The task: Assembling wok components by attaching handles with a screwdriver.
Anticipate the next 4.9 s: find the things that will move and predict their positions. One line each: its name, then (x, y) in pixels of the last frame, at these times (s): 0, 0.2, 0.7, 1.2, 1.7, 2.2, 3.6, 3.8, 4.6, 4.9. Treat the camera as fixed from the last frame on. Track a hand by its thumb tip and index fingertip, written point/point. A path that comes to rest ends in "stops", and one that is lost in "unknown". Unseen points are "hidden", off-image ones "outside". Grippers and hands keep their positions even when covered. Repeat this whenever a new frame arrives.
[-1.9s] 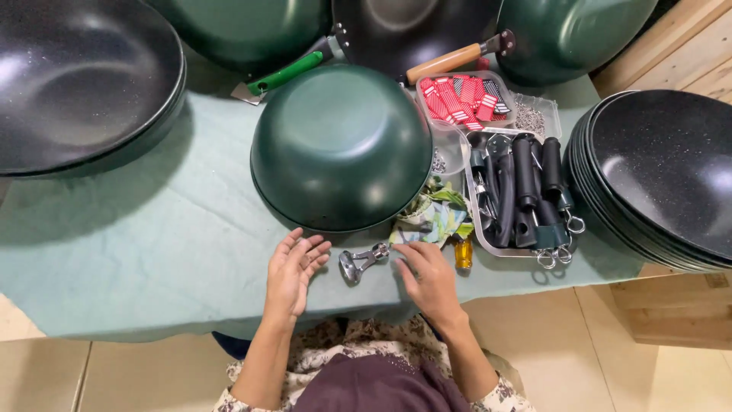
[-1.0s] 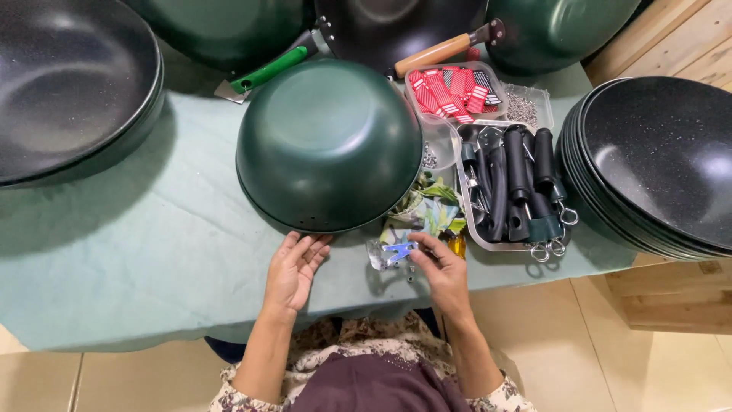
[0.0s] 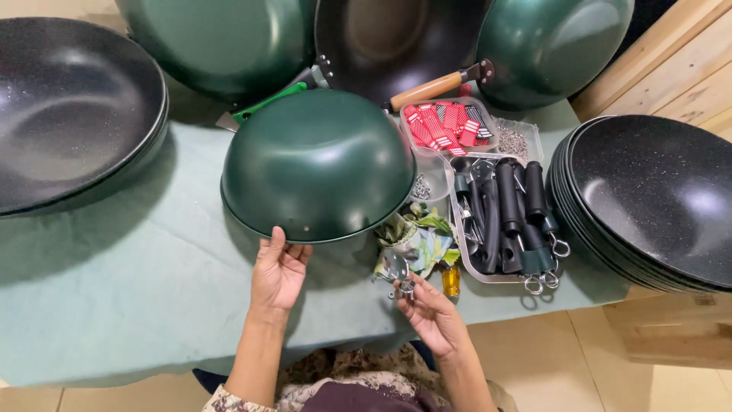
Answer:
green wok without handle: (318, 166) (303, 167) (284, 178) (291, 177) (294, 178) (294, 171) stops
chrome handle bracket: (399, 272) (406, 265) (405, 274) (387, 279) (336, 254) (326, 237) (327, 240) (333, 244) (328, 235) (329, 235)
small silver screw: hidden hidden hidden hidden hidden hidden hidden hidden (422, 285) (398, 275)
left hand: (279, 231)/(277, 227) (265, 234)/(261, 223) (275, 248)/(270, 234) (291, 244)/(298, 237) (309, 245)/(332, 256) (302, 229)/(340, 228) (321, 229)/(343, 252) (323, 237)/(331, 230) (316, 233)/(326, 228) (318, 230)/(326, 224)
right hand: (413, 292)/(407, 276) (413, 290)/(403, 272) (416, 296)/(415, 280) (401, 289)/(396, 278) (332, 293)/(333, 276) (317, 278)/(318, 259) (329, 282)/(329, 254) (385, 261)/(379, 248) (422, 287)/(424, 283) (399, 277)/(394, 267)

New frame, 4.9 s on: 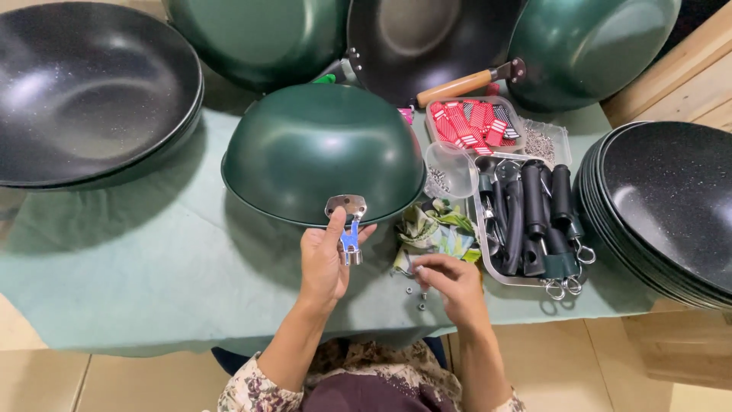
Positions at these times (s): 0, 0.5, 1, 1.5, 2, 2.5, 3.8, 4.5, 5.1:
chrome handle bracket: (349, 225) (340, 225) (335, 227) (337, 229) (332, 228) (336, 226) (339, 227) (340, 241) (339, 239)
small silver nut: hidden hidden hidden hidden hidden hidden (389, 243) (322, 210) (327, 205)
left hand: (339, 220)/(347, 214) (332, 215)/(337, 204) (326, 214)/(331, 202) (329, 217)/(334, 207) (323, 206)/(321, 235) (328, 211)/(335, 229) (333, 211)/(341, 231) (333, 211)/(340, 232) (334, 209)/(343, 224)
right hand: (417, 271)/(413, 261) (348, 202)/(349, 185) (345, 193)/(341, 184) (352, 188)/(342, 185) (360, 186)/(345, 189) (432, 222)/(422, 217) (393, 250)/(387, 238) (332, 208)/(324, 204) (340, 205)/(331, 203)

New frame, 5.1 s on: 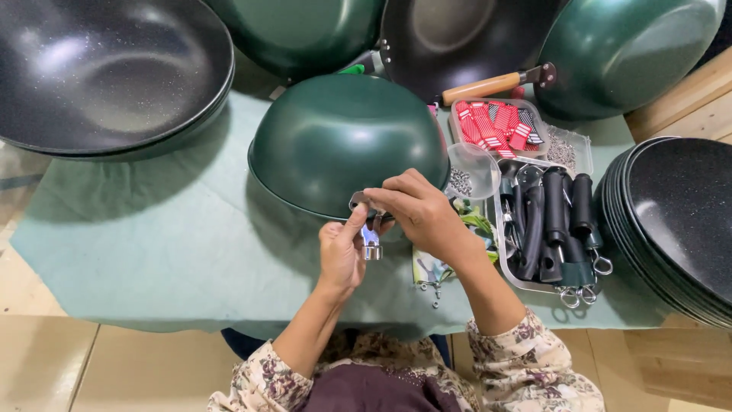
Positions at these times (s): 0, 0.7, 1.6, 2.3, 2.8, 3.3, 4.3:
green wok without handle: (348, 147) (347, 147) (350, 149) (350, 149) (353, 150) (355, 150) (365, 149)
left hand: (366, 201)/(374, 217) (369, 197)/(377, 213) (367, 206)/(376, 212) (367, 206)/(375, 214) (369, 202)/(378, 215) (369, 207)/(376, 218) (367, 209)/(367, 248)
right hand: (378, 198)/(370, 195) (375, 194)/(370, 196) (414, 193)/(380, 195) (381, 191)/(387, 179) (376, 197)/(374, 199) (388, 200)/(383, 191) (444, 298)/(448, 291)

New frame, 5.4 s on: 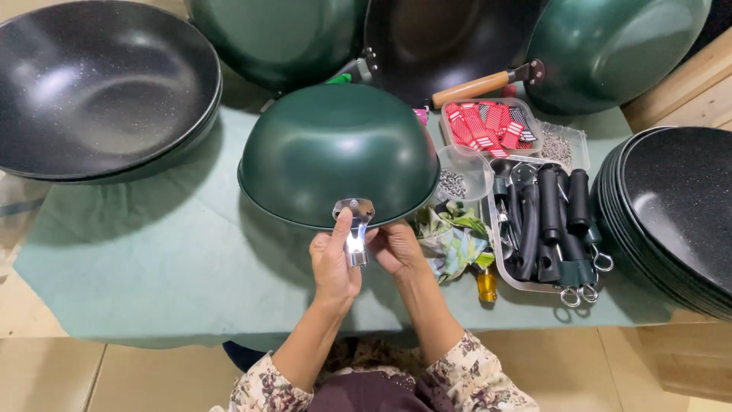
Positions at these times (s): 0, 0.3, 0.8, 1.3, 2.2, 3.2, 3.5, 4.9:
small silver nut: hidden hidden hidden hidden (433, 307) (370, 211) (368, 210) (374, 206)
left hand: (348, 214)/(357, 217) (348, 213)/(358, 215) (351, 213)/(361, 220) (360, 217)/(367, 220) (349, 211)/(359, 242) (353, 209)/(363, 225) stops
right hand: (361, 211)/(369, 199) (363, 215)/(367, 198) (374, 217)/(374, 196) (391, 247)/(386, 222) (434, 312)/(437, 307) (374, 209)/(376, 204) (375, 207)/(372, 205) (371, 215)/(379, 192)

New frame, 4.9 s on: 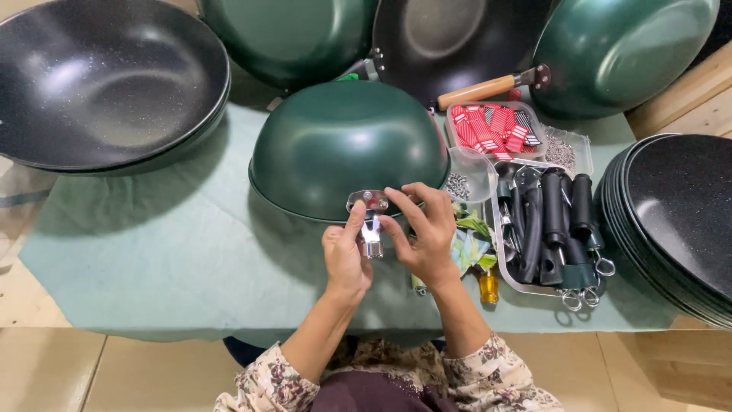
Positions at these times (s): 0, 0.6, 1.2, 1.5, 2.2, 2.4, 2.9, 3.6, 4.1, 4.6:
chrome handle bracket: (369, 220) (371, 221) (373, 220) (376, 219) (394, 218) (390, 218) (389, 220) (386, 218) stops
small silver nut: (368, 195) (368, 195) (370, 195) (372, 193) (389, 195) (387, 195) stops
small silver nut: (383, 204) (384, 205) (384, 205) (387, 203) (406, 204) hidden hidden hidden hidden hidden
small silver screw: hidden hidden hidden hidden hidden hidden (432, 292) (416, 227) hidden hidden
left hand: (361, 207)/(369, 222) (364, 197)/(374, 213) (366, 207)/(373, 225) (369, 202)/(377, 221) (370, 210)/(382, 215) (370, 210)/(379, 214) (371, 212)/(391, 222) (373, 213)/(376, 205) (368, 208)/(365, 192) (369, 208)/(362, 192)
right hand: (380, 213)/(388, 190) (400, 212)/(393, 204) (385, 203)/(388, 201) (387, 201)/(390, 199) (410, 205)/(415, 194) (420, 251)/(423, 249) (435, 297)/(434, 290) (420, 233)/(418, 221) (395, 207)/(396, 203) (410, 217)/(408, 214)

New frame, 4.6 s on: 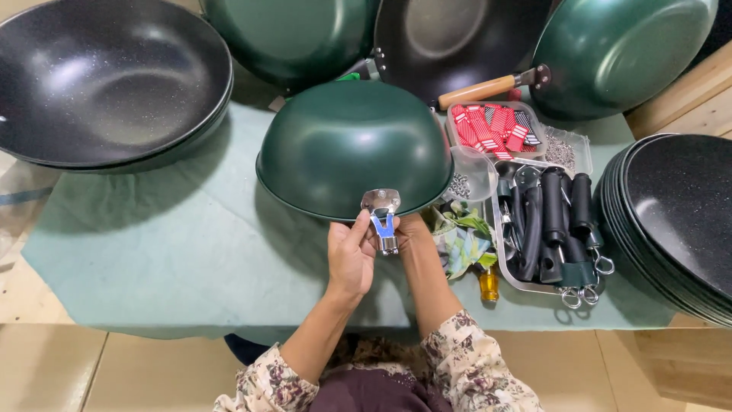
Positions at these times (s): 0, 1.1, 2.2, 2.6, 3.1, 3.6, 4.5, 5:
chrome handle bracket: (383, 219) (380, 221) (382, 222) (382, 240) stops
small silver nut: hidden (421, 278) (408, 225) (362, 211) (363, 211) stops
left hand: (368, 210)/(361, 193) (365, 216)/(363, 205) (367, 214)/(366, 209) (362, 221)/(363, 222) (365, 221)/(365, 217) (363, 220)/(367, 213) (360, 213)/(352, 205) (360, 214)/(351, 207)
right hand: (409, 218)/(407, 216) (424, 282)/(423, 276) (420, 231)/(411, 221) (371, 211)/(363, 208) (369, 212)/(363, 214) stops

